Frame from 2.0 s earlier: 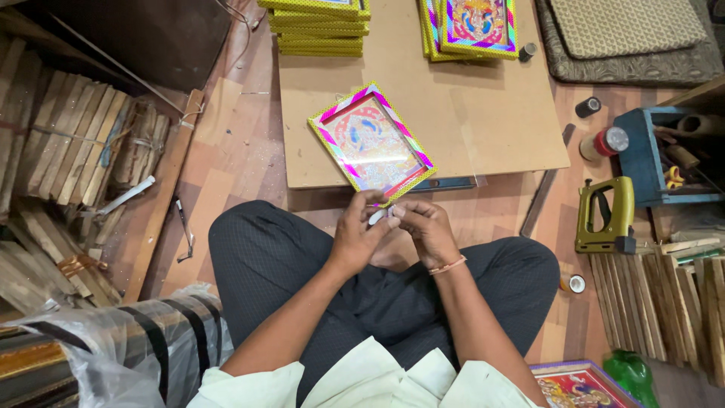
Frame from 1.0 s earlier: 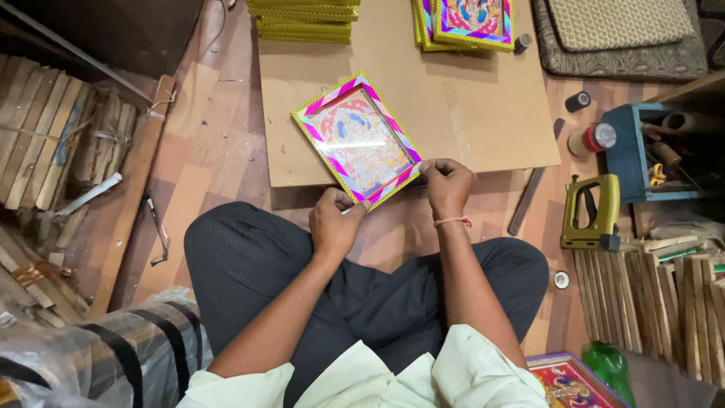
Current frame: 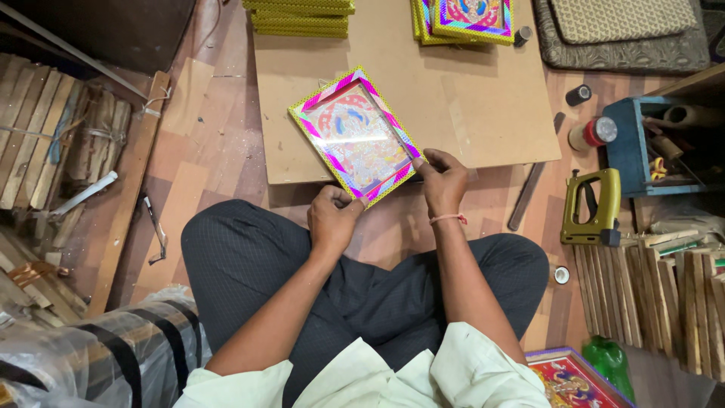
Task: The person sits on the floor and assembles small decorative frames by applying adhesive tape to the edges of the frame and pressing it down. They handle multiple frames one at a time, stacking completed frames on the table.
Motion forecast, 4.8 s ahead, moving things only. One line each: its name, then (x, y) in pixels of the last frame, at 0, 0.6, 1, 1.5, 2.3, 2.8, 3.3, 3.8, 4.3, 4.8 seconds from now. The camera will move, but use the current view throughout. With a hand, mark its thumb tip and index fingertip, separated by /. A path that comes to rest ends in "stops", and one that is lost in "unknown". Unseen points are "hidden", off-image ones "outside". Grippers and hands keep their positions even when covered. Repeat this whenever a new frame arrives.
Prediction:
left hand: (363, 200)/(349, 202) (363, 201)/(351, 203) (363, 200)/(351, 202) (364, 199)/(354, 201) (364, 192)/(353, 194) (363, 192)/(348, 192) (351, 191)/(347, 191) (350, 192)/(347, 191) (350, 191)/(348, 190) (346, 186)/(349, 190)
right hand: (418, 162)/(426, 152) (423, 157)/(425, 152) (424, 157)/(426, 153) (374, 186)/(431, 157) (456, 142)/(470, 145) (460, 160)/(465, 146) (369, 201)/(371, 180) (365, 204)/(367, 183) stops

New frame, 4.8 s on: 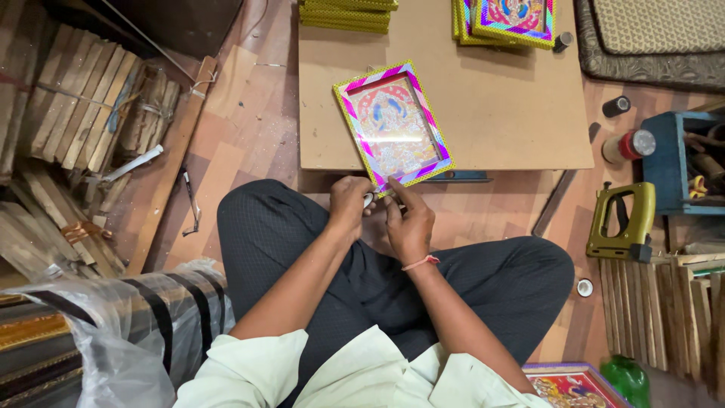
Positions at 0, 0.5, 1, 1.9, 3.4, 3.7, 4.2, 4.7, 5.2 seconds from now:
picture frame with pink striped border: (392, 127) (394, 127) (394, 129) (460, 167) outside stops
picture frame with plain yellow border: hidden hidden hidden outside outside outside outside outside (389, 0)
small roll of shiny decorative tape: (368, 201) (370, 199) (372, 196) (362, 173) (382, 198) (386, 197) (391, 192) (388, 187) (365, 164)
left hand: (371, 180)/(374, 184) (387, 183)/(377, 189) (374, 174)/(375, 192) (367, 148)/(370, 141) (389, 171)/(399, 175) (395, 172)/(404, 177) (396, 167)/(405, 172) (393, 163)/(399, 166) (356, 144)/(350, 130)
right hand: (388, 198)/(391, 178) (476, 166)/(483, 153) (443, 173)/(466, 173) (528, 179)/(512, 166) (539, 20)/(552, 16) outside (354, 18)/outside outside (448, 78)/(446, 73)

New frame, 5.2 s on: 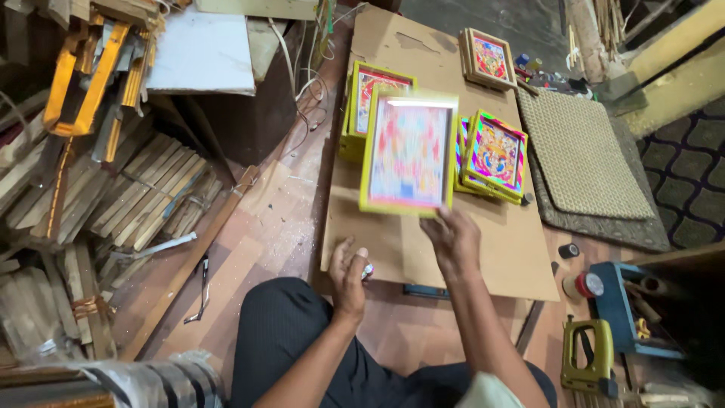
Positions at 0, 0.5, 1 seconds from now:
picture frame with plain yellow border: (409, 153) (393, 244) (398, 243)
small roll of shiny decorative tape: (367, 271) (380, 322) (391, 302)
left hand: (363, 253)/(357, 239) (382, 299)/(373, 282) (396, 311)/(377, 266)
right hand: (445, 211)/(442, 206) (427, 271)/(428, 262) (439, 286)/(436, 282)

